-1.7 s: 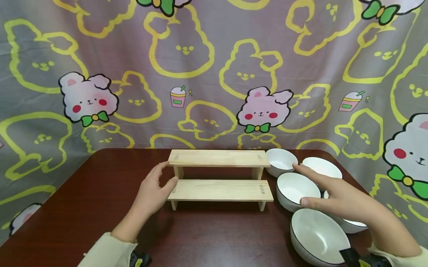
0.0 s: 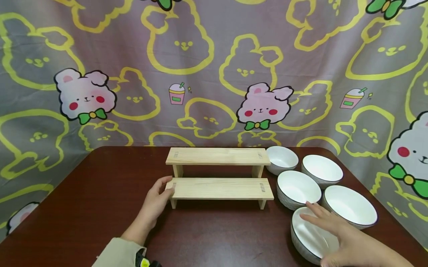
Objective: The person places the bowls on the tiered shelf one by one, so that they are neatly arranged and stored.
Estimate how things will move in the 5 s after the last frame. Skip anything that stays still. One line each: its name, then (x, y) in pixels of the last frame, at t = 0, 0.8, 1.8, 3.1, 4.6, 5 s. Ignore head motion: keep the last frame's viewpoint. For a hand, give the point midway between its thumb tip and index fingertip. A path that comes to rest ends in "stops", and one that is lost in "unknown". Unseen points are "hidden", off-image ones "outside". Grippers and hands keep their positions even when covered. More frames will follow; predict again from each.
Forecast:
white bowl with dark rim: (319, 235) (317, 234) (315, 220) (290, 186) (238, 158) (224, 154)
right hand: (310, 236) (304, 236) (304, 218) (280, 181) (228, 149) (213, 146)

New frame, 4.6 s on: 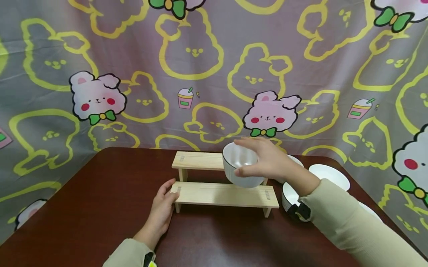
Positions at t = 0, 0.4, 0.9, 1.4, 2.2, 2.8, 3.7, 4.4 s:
white bowl with dark rim: (245, 165) (230, 160) (213, 155) (198, 152) (186, 150) stops
right hand: (235, 155) (220, 152) (204, 147) (190, 143) (177, 140) (175, 140) (176, 139) (198, 136)

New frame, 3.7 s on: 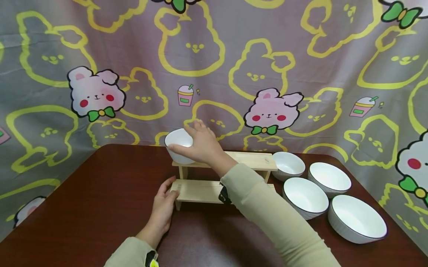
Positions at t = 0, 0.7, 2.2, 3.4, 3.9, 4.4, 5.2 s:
right hand: (176, 135) (200, 133) (279, 131) (305, 163) (304, 174) (300, 183) (295, 190)

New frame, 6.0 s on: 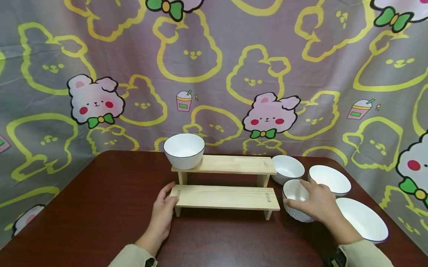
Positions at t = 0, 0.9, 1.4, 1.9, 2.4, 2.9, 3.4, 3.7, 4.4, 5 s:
white bowl with dark rim: (303, 200) (305, 194) (307, 189) (301, 180) (290, 173) (274, 165) (255, 161) (247, 158) (233, 153) (226, 151)
right hand: (294, 190) (296, 183) (300, 177) (294, 168) (282, 161) (265, 154) (247, 151) (238, 149) (224, 145) (216, 143)

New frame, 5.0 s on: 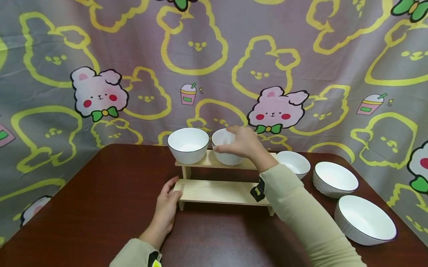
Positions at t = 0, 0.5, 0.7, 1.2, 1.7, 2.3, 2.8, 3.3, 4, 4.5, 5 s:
right hand: (221, 138) (218, 138) (218, 137) (233, 129) (251, 123) (277, 121) (290, 127) (295, 133) (296, 149) (290, 155) (289, 159)

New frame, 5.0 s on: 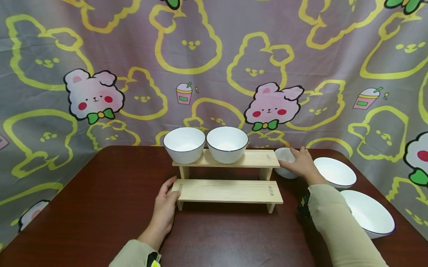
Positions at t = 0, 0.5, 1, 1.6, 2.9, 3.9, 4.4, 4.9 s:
white bowl with dark rim: (290, 163) (290, 162) (290, 163) (291, 161) (296, 144) (280, 144) (271, 148) (268, 149)
right hand: (286, 155) (283, 155) (284, 155) (287, 153) (289, 136) (275, 134) (266, 138) (262, 140)

